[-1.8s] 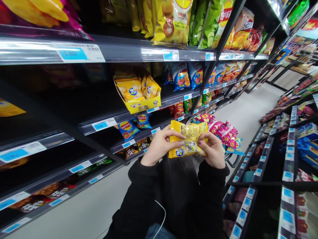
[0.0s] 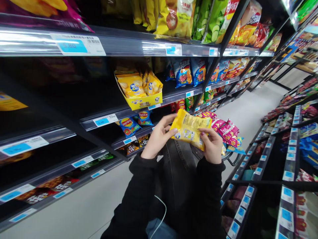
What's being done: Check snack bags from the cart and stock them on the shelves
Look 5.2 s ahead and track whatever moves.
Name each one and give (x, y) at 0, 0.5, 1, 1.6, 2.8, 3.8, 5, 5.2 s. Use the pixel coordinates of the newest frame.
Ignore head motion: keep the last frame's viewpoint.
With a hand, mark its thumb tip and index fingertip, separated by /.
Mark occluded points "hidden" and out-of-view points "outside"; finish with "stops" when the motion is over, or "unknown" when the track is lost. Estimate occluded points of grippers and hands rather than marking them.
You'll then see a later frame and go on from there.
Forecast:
yellow snack bag: (191, 129) (188, 139) (191, 130) (191, 132) (184, 133) (193, 137) (194, 124) (192, 124)
left hand: (181, 131)/(181, 125) (186, 148)/(186, 125) (187, 137)/(181, 115) (184, 131)/(184, 132) (179, 128)/(174, 127) (184, 128)/(183, 135) (199, 141)/(200, 139) (199, 142)/(199, 138)
right hand: (198, 133)/(195, 131) (210, 135)/(210, 127) (204, 132)/(206, 127) (208, 132)/(206, 131) (203, 130)/(204, 125) (199, 139)/(197, 134) (195, 129)/(199, 124) (191, 129)/(196, 121)

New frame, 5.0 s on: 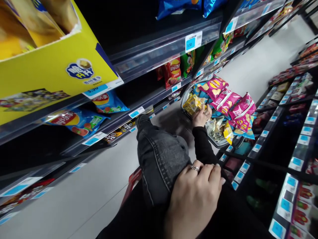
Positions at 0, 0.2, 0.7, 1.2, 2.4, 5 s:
right hand: (196, 112)/(203, 104) (190, 110)/(198, 98) (191, 110)/(199, 101) (189, 106)/(195, 97) (199, 103)/(200, 102) unknown

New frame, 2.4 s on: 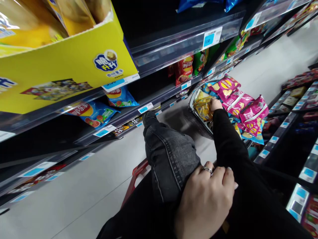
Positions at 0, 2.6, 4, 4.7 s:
yellow snack bag: (27, 27) (109, 150) (224, 153) (235, 159)

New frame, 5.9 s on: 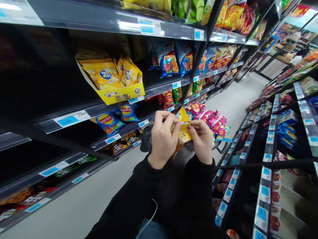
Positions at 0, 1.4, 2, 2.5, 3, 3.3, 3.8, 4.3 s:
yellow snack bag: (181, 128) (194, 127) (189, 127) (192, 128) (189, 129) (186, 128) (186, 131) (185, 131)
left hand: (181, 122)/(178, 124) (182, 133)/(181, 119) (176, 126)/(177, 126) (183, 132)/(181, 122) (176, 125)/(177, 127) (173, 122)/(171, 128) (181, 132)/(178, 128) (176, 125)/(174, 129)
right hand: (188, 126)/(188, 126) (213, 126)/(212, 127) (209, 125)/(208, 127) (213, 126)/(211, 129) (201, 129)/(205, 130) (199, 125)/(202, 131) (201, 126)/(203, 133) (196, 128)/(196, 132)

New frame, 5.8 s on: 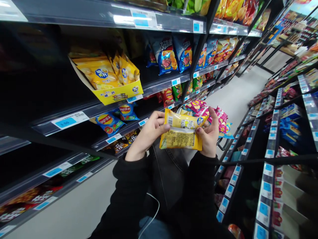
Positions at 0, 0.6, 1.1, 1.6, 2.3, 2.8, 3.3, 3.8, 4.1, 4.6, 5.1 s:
yellow snack bag: (182, 130) (175, 128) (168, 122) (179, 117) (191, 113) (189, 111) (186, 115) (184, 117) hidden hidden hidden
yellow snack bag: (127, 70) (127, 70) (127, 70) (127, 70) (127, 70) (127, 70) (127, 70) (127, 70) (127, 70) (121, 71) (125, 64)
left hand: (174, 125)/(171, 118) (166, 129)/(164, 125) (160, 114)/(155, 115) (168, 115)/(165, 113) (162, 116)/(163, 117) (162, 117)/(164, 117) (163, 117)/(164, 117) (163, 116)/(164, 117) (163, 117)/(165, 117) (161, 118)/(163, 119) (150, 115)/(148, 108)
right hand: (197, 125)/(204, 112) (191, 120)/(187, 128) (178, 118)/(174, 122) (184, 119)/(185, 118) (191, 112)/(192, 111) (192, 110)/(193, 106) (188, 115)/(189, 112) (187, 115)/(187, 114) (186, 113)/(190, 111) (124, 68)/(126, 64) (123, 54)/(123, 47)

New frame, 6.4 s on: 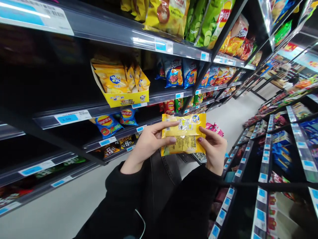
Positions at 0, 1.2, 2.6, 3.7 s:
left hand: (179, 140)/(179, 124) (174, 130)/(176, 134) (172, 130)/(170, 130) (171, 129)/(168, 125)
right hand: (196, 137)/(198, 130) (199, 133)/(199, 139) (201, 132)/(201, 136) (198, 132)/(202, 125)

